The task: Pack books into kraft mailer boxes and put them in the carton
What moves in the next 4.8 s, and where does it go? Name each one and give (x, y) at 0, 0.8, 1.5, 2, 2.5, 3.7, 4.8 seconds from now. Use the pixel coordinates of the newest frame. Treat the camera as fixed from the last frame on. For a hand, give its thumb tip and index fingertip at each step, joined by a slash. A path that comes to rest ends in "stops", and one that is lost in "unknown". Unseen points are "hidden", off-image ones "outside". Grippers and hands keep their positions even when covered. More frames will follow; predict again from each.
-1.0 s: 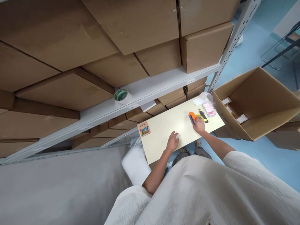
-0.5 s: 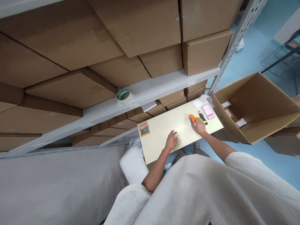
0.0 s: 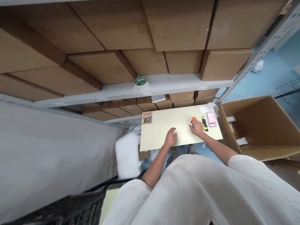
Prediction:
white foam wrapping sheet: hidden hidden hidden hidden (125, 150) (124, 150) (110, 146)
left hand: (175, 134)/(176, 129) (139, 158)/(139, 151) (124, 165)/(122, 160) (126, 157)/(124, 155) (132, 152)/(131, 151) (133, 155)/(132, 152) (125, 153)/(122, 149)
right hand: (190, 125)/(191, 124) (152, 140)/(152, 139) (125, 149)/(126, 148) (129, 142)/(129, 142) (129, 144)/(129, 143) (127, 141)/(128, 141) (117, 138)/(120, 136)

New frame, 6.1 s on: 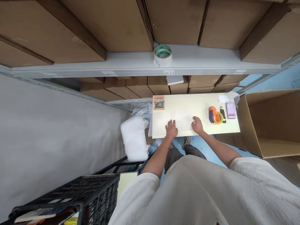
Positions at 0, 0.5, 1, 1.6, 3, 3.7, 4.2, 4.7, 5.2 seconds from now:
small orange picture book: (159, 103) (159, 103) (159, 103) (158, 104) (177, 120) (178, 120) (184, 117) stops
white foam wrapping sheet: (172, 122) (171, 123) (169, 123) (170, 124) (173, 123) (176, 121) (179, 120) (180, 118) (181, 117)
left hand: (176, 129)/(175, 120) (174, 132)/(176, 122) (163, 128)/(166, 121) (163, 129)/(166, 121) (176, 130)/(178, 122) (179, 128)/(179, 118) (181, 126)/(184, 118) (180, 126)/(183, 118) (179, 127)/(183, 120)
right hand: (193, 122)/(191, 118) (189, 128)/(187, 123) (167, 112)/(169, 110) (162, 109)/(167, 106) (186, 125)/(185, 124) (192, 123)/(191, 122) (198, 118)/(197, 118) (187, 121)/(184, 120) (186, 124)/(182, 123)

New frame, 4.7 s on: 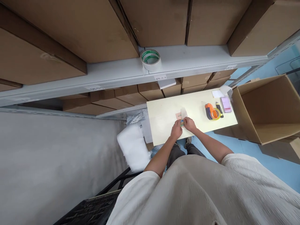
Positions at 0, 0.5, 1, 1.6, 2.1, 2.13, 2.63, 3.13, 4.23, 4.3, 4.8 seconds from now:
small orange picture book: (181, 119) (181, 117) (181, 117) (178, 117) (170, 120) (170, 121) (171, 122) (178, 120) (181, 116) (181, 116) (185, 118)
white foam wrapping sheet: (178, 120) (179, 119) (179, 119) (177, 118) (170, 121) (170, 121) (171, 123) (178, 120) (181, 117) (181, 117) (184, 118)
left hand: (179, 128)/(181, 119) (179, 129)/(181, 122) (180, 130)/(182, 122) (178, 125)/(180, 120) (169, 124)/(170, 124) (168, 124)/(169, 124) (168, 127)/(166, 122) (177, 127)/(176, 122) (181, 124)/(181, 121) (181, 125)/(181, 122) (182, 126)/(182, 123)
right hand: (186, 122)/(183, 121) (185, 125)/(181, 124) (187, 121)/(187, 119) (182, 122)/(184, 120) (172, 121)/(173, 125) (172, 122)/(172, 125) (176, 124)/(177, 122) (184, 122)/(185, 119) (186, 122)/(185, 120) (186, 122)/(186, 120) (215, 114)/(213, 112)

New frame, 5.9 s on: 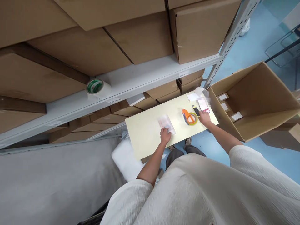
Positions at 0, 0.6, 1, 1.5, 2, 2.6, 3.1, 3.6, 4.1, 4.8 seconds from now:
black and yellow utility knife: (196, 111) (195, 106) (174, 120) (154, 132) (149, 130) (156, 144) (155, 141) (151, 141) (152, 103) (148, 73)
left hand: (169, 133)/(169, 129) (170, 133)/(169, 129) (165, 136)/(166, 131) (149, 146)/(149, 140) (147, 149)/(148, 141) (146, 149)/(147, 143) (145, 150)/(147, 144) (145, 151)/(147, 144) (151, 143)/(152, 136) (161, 137)/(162, 130)
right hand: (199, 117)/(199, 114) (196, 112)/(197, 108) (177, 123)/(176, 124) (156, 132)/(159, 135) (151, 131)/(153, 133) (159, 144)/(162, 147) (155, 143)/(161, 146) (154, 140)/(157, 142) (156, 106)/(158, 101) (157, 74)/(153, 70)

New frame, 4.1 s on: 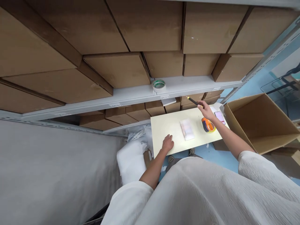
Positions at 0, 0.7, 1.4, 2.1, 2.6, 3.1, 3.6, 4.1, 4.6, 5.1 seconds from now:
small orange picture book: (187, 129) (187, 129) (187, 128) (182, 129) (177, 131) (176, 132) (161, 126) (157, 124) (157, 125) (160, 123)
white foam wrapping sheet: (187, 129) (187, 129) (187, 128) (182, 129) (177, 131) (176, 132) (161, 126) (157, 124) (157, 125) (160, 123)
black and yellow utility knife: (195, 102) (191, 83) (196, 82) stops
left hand: (171, 142)/(172, 136) (182, 137)/(182, 132) (185, 137)/(185, 132) (178, 134)/(179, 131) (175, 137)/(173, 133) (175, 138)/(174, 133) (159, 134)/(158, 129) (161, 136)/(160, 130) (161, 138)/(160, 131) (168, 136)/(167, 129)
right hand: (197, 105)/(196, 102) (197, 85)/(194, 82) (191, 128)/(190, 126) (185, 129)/(186, 128) (183, 133)/(183, 131) (181, 132)/(180, 131) (165, 126)/(165, 126) (162, 125)/(162, 124) (167, 128)/(165, 127) (178, 129)/(176, 128)

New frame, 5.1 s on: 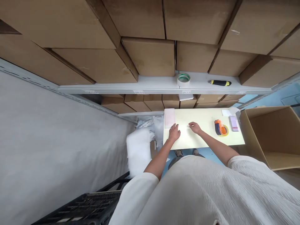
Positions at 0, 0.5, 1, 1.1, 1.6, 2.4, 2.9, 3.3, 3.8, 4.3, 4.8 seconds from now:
flat kraft mailer box with white labels: hidden hidden hidden hidden hidden hidden hidden hidden hidden outside (205, 155)
left hand: (179, 131)/(179, 124) (197, 135)/(197, 129) (193, 147)/(191, 139) (189, 151)/(186, 144) outside/(156, 218) outside unknown
right hand: (190, 127)/(188, 125) (208, 132)/(205, 130) (200, 137)/(197, 137) (195, 141)/(193, 141) (163, 206)/(160, 206) outside outside unknown

